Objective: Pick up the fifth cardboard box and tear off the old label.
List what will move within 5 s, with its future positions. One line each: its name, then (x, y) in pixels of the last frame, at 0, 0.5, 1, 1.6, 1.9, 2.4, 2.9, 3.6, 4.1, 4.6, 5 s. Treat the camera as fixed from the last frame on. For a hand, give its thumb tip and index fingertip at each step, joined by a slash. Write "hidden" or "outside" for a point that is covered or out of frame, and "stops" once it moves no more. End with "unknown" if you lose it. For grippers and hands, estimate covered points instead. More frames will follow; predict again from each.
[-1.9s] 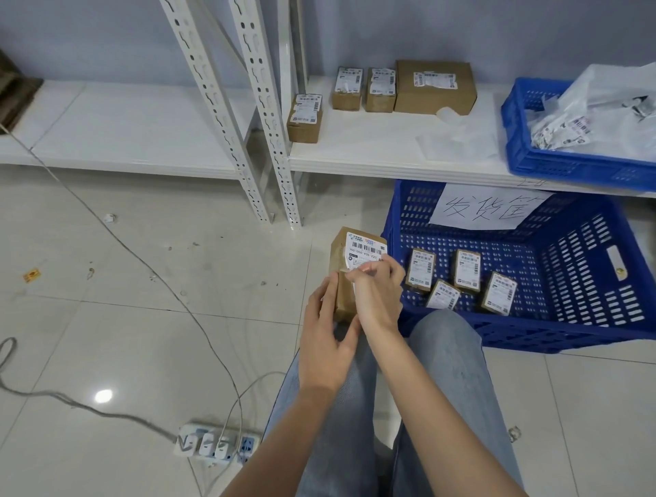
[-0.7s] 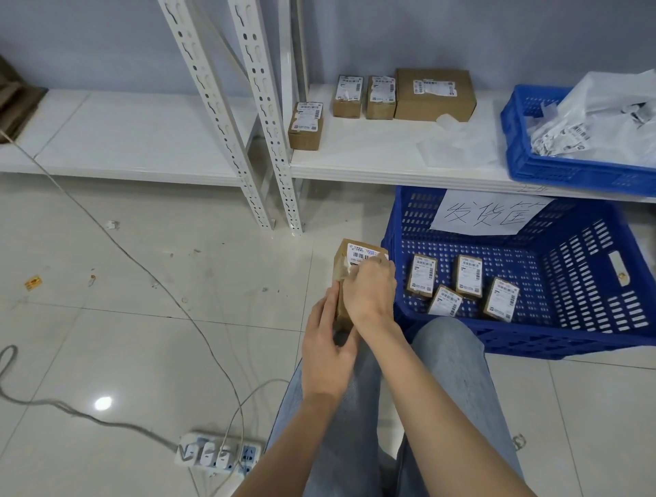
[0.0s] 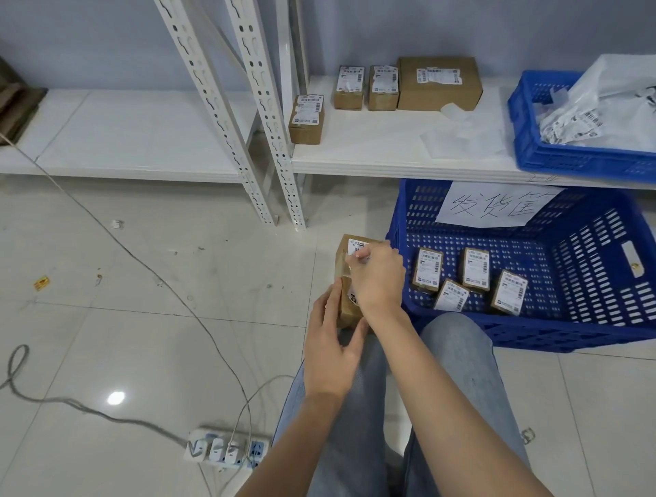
small brown cardboard box: (357, 281) (359, 281) (364, 281) (362, 281) (363, 282) (366, 281) stops
old white shipping label: (358, 252) (362, 254) (363, 281) stops
right hand: (353, 251)/(355, 255) (369, 251)/(368, 255) (349, 238)/(366, 246) (361, 251)/(362, 264) (367, 251)/(364, 262) (369, 251)/(373, 254) (386, 241)/(367, 221) (374, 247)/(372, 246) (379, 253)/(376, 228) (377, 246)/(373, 247) (378, 248)/(378, 250)

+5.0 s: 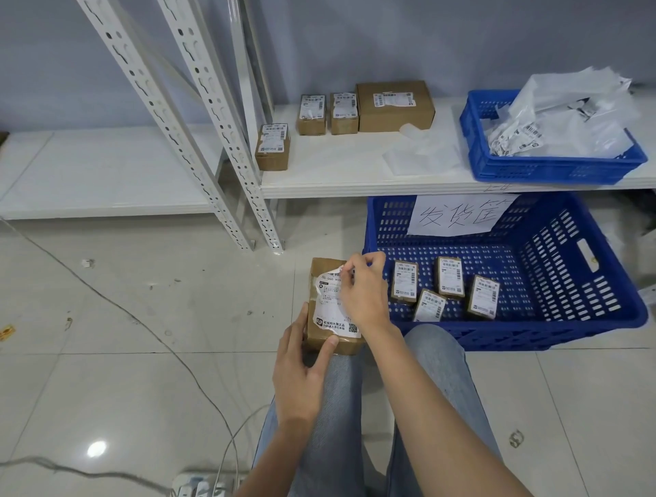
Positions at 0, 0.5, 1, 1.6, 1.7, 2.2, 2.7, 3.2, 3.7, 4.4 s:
right hand: (344, 269)/(344, 271) (347, 274)/(347, 277) (355, 274)/(353, 256) (356, 278)/(357, 283) (356, 278)/(358, 284) (346, 279)/(371, 248) (342, 288)/(344, 289) (348, 293)/(348, 291) (338, 287)/(332, 258) (344, 280)/(338, 279)

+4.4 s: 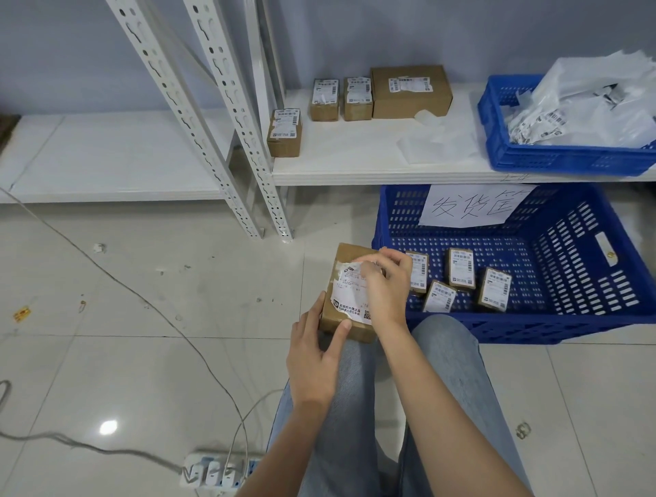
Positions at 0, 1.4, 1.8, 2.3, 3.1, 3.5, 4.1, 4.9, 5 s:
small brown cardboard box: (352, 291) (349, 291) (352, 291) (350, 291) (349, 292) (348, 291) (346, 290) (336, 290) (337, 290)
old white shipping label: (352, 292) (362, 274) (364, 274) (359, 272) (358, 272) (357, 270) (357, 271) (348, 270) (349, 271)
left hand: (349, 320)/(324, 292) (345, 320)/(326, 294) (351, 320)/(329, 292) (348, 319)/(326, 295) (344, 316)/(323, 298) (343, 317)/(323, 297) (333, 311)/(327, 302) stops
right hand: (359, 268)/(354, 267) (353, 287)/(354, 294) (360, 286)/(357, 294) (356, 276)/(354, 284) (359, 291)/(362, 293) (345, 283)/(353, 292) (347, 300)/(357, 309) (347, 283)/(351, 289) (340, 287)/(345, 293)

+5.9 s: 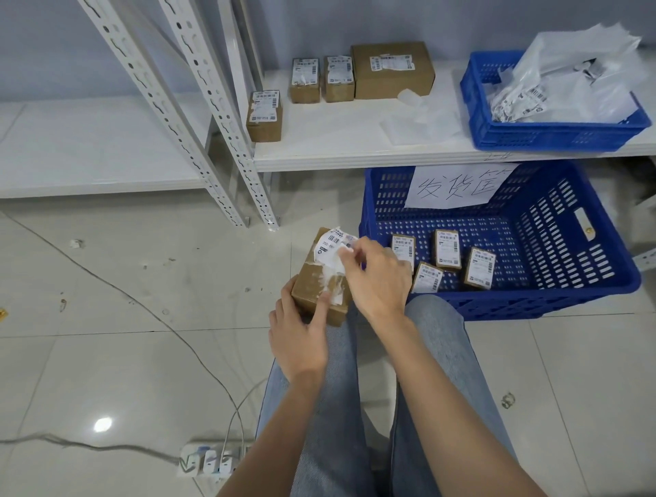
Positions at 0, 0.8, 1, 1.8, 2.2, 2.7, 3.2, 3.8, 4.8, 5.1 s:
old white shipping label: (334, 252) (335, 248) (335, 245) (343, 256) (342, 249) (348, 252) (346, 258) (345, 253) (346, 249) (350, 259)
right hand: (347, 243)/(351, 255) (308, 256)/(329, 254) (314, 248)/(336, 255) (341, 260)/(342, 262) (334, 256)/(342, 252) (339, 254)/(341, 265) (345, 260)/(347, 270) (338, 259)/(343, 261) (314, 246)/(340, 255) (343, 264)/(347, 273)

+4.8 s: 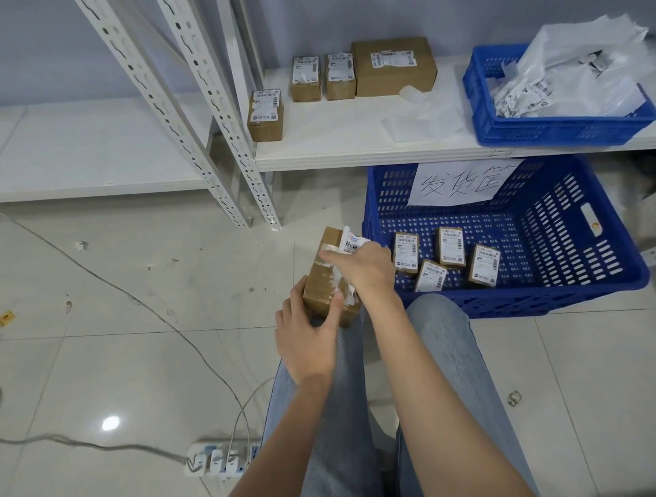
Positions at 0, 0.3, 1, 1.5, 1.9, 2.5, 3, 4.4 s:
old white shipping label: (350, 249) (354, 259) (354, 261) (353, 261) (358, 266) (361, 266) (355, 264) (356, 262)
right hand: (317, 246)/(344, 255) (346, 264)/(351, 272) (349, 253)/(353, 269) (331, 227)/(361, 260) (362, 254)/(366, 263) (376, 263)/(373, 258) (378, 247)/(368, 254) (350, 227)/(376, 243)

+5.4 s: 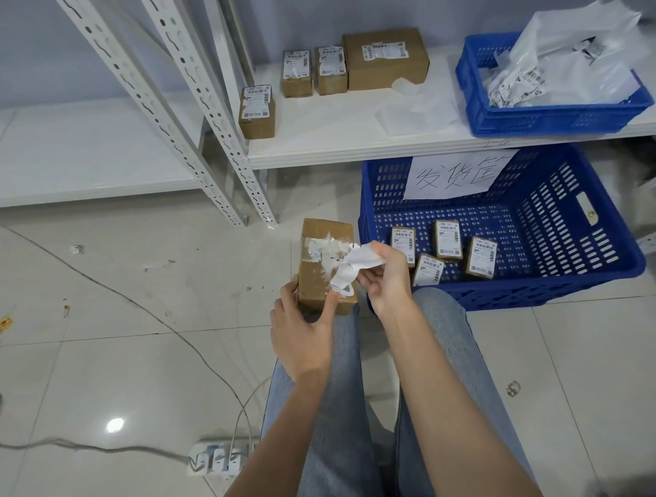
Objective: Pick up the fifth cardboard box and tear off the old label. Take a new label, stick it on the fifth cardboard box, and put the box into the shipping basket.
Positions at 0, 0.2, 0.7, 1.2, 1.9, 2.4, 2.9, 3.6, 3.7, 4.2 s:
small brown cardboard box: (328, 265) (328, 266) (328, 267) (329, 267) (324, 266) (323, 267) (340, 243) (351, 115) stops
old white shipping label: (355, 265) (354, 265) (349, 260) (359, 262) (367, 238) (376, 241) (369, 233) (362, 121) (359, 120) (379, 115)
left hand: (337, 290)/(303, 282) (336, 291)/(303, 282) (337, 289)/(303, 283) (339, 289)/(303, 282) (334, 285)/(302, 282) (333, 285)/(302, 281) (348, 254)/(316, 261) (359, 123)/(346, 137) (353, 120)/(341, 134) (344, 114)/(318, 122)
right hand: (367, 248)/(364, 249) (366, 246)/(364, 248) (338, 208)/(355, 230) (347, 257)/(361, 253) (363, 211)/(357, 240) (384, 221)/(371, 242) (366, 220)/(367, 230) (367, 107)/(370, 131) (365, 111)/(368, 131) (381, 103)/(377, 124)

